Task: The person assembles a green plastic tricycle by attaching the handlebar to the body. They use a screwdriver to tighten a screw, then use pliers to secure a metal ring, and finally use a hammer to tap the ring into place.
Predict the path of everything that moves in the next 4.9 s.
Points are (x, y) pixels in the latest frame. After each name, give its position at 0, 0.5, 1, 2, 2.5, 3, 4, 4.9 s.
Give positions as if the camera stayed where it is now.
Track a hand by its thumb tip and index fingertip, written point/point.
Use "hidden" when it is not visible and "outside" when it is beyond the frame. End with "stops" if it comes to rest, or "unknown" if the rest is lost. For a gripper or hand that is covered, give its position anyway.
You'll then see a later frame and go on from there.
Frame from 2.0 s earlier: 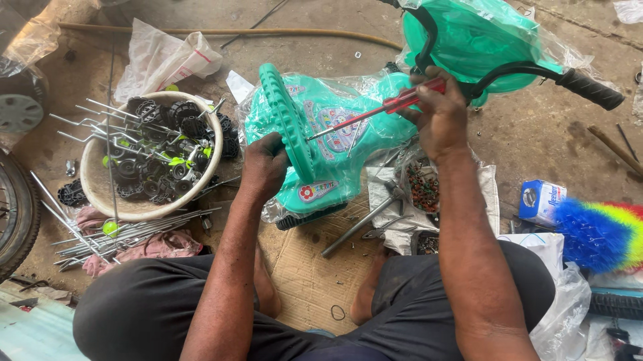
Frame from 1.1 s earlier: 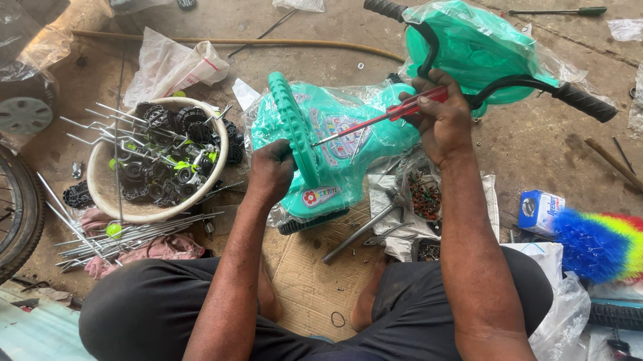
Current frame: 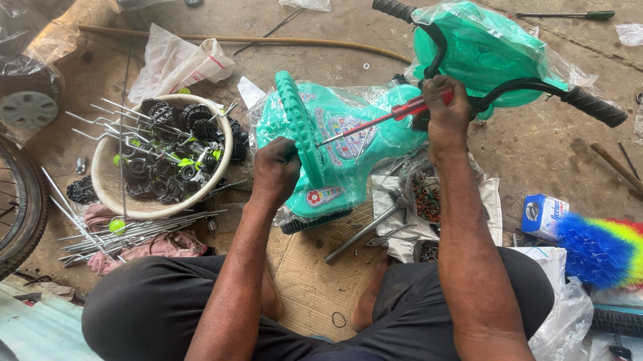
red-handled screwdriver: (390, 116) (391, 117) (391, 112) (396, 115) (394, 112) (408, 108) (394, 111) (390, 114)
right hand: (431, 83)/(436, 75) (425, 90)/(435, 78) (429, 97)/(437, 76) (429, 90)/(436, 80) (430, 96)/(438, 73) (423, 86)/(437, 70) (427, 98)/(436, 79) (420, 99)/(433, 79)

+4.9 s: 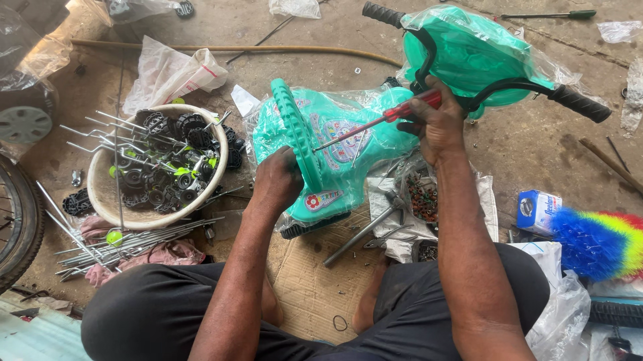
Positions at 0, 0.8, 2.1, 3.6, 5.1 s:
green plastic tricycle: (367, 131) (366, 129) (374, 133) (362, 141) (352, 114)
red-handled screwdriver: (383, 119) (382, 123) (302, 277) stops
left hand: (298, 160)/(302, 160) (302, 161)/(302, 159) (288, 101)/(292, 82) (325, 203)/(324, 197) (377, 138)/(373, 134)
right hand: (413, 103)/(424, 83) (438, 87)/(426, 94) (363, 160)/(366, 161) (385, 13)/(379, 10) (447, 91)/(446, 97)

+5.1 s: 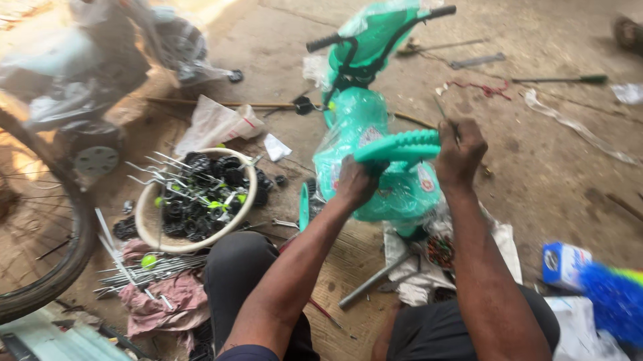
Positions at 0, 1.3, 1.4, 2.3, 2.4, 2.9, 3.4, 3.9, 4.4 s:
green plastic tricycle: (364, 140) (383, 128) (383, 128) (368, 120) (364, 113) (347, 113) (347, 108) (359, 106) (360, 111)
left hand: (385, 162)/(382, 159) (385, 150)/(380, 151) (386, 149)/(381, 149) (348, 106)/(340, 117) (337, 97)/(334, 109) (302, 95)/(308, 98) (297, 80)/(307, 89) (318, 75)/(323, 82) (301, 85)/(309, 89)
right hand: (444, 122)/(444, 127) (459, 205)/(460, 204) (448, 218)/(448, 218) (433, 185)/(454, 165) (444, 177)/(470, 162) (429, 166)/(451, 143) (426, 163)/(445, 143) (433, 162)/(450, 148) (431, 161)/(451, 143)

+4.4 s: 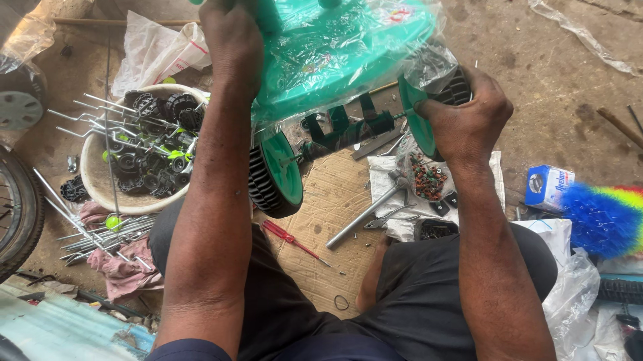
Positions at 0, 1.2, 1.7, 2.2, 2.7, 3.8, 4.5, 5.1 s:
green plastic tricycle: (332, 40) (344, 43) (355, 68) (320, 95) (320, 83) (361, 118) stops
clear plastic bag: (573, 296) (573, 296) (573, 296) (573, 296) (573, 296) (573, 296) (489, 241) (583, 325)
left hand: (247, 1)/(260, 8) outside/(280, 7) (309, 32)/(315, 36) (314, 127)/(316, 130) (344, 172)/(334, 162) (575, 195)/(560, 199) (484, 193)/(479, 192) (483, 193)/(477, 190)
right hand: (424, 101)/(449, 76) (432, 98)/(457, 76) (425, 99)/(444, 85) (421, 122)/(426, 113) (372, 158)/(365, 147) (483, 229)/(515, 211) (427, 239)/(433, 235) (503, 240)/(530, 236)

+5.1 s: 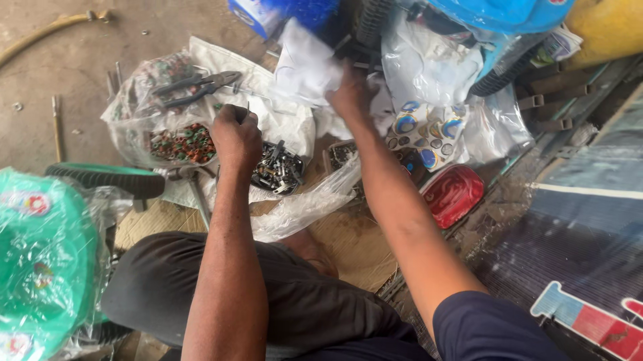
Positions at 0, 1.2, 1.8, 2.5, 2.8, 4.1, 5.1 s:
white paper sheet: (313, 70) (291, 200) stops
sticker sheet with blue circles: (427, 132) (427, 132) (427, 132) (452, 156) (485, 142) stops
small black mobile phone: (412, 193) (412, 193) (412, 193) (412, 193) (412, 193) (429, 163) (415, 194)
left hand: (251, 116)/(247, 119) (252, 126)/(251, 131) (293, 136)/(291, 138) (298, 141)/(293, 143) (310, 125)/(306, 128) (338, 115)/(334, 114) (330, 123)/(324, 123)
right hand: (335, 92)/(342, 62) (291, 152)/(295, 151) (375, 106)/(385, 77) (426, 91)/(435, 88) (463, 93)/(473, 88) (421, 165)/(420, 148) (412, 193)/(411, 184)

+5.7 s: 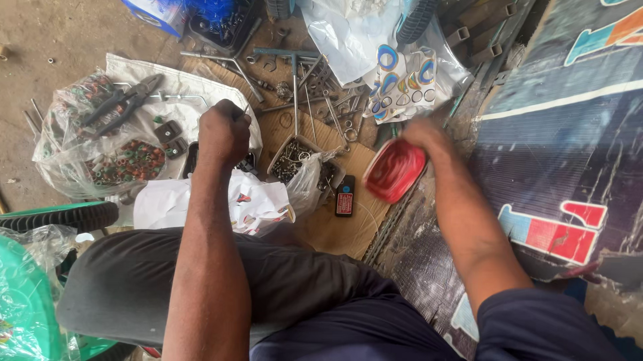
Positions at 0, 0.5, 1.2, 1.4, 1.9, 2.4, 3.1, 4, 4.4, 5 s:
sticker sheet with blue circles: (404, 82) (353, 100) (324, 116) (324, 116) (324, 116) (324, 116) (324, 116) hidden hidden hidden
long clear plastic strip: hidden hidden hidden hidden outside outside outside outside outside (92, 11)
left hand: (247, 115)/(240, 117) (248, 122)/(242, 122) (246, 124)/(239, 125) (244, 124)/(244, 119) (258, 137)/(254, 138) (242, 68)/(236, 62) (34, 100)/(36, 97) (101, 105)/(83, 93) (91, 99)/(77, 90) (72, 78)/(62, 71)
right hand: (403, 130)/(411, 129) (346, 100)/(345, 99) (441, 46)/(444, 42) (383, 35)/(425, 14) (392, 28)/(422, 28) (331, 86)/(350, 70) (132, 89)/(133, 75) outside outside (114, 37)/(112, 14)

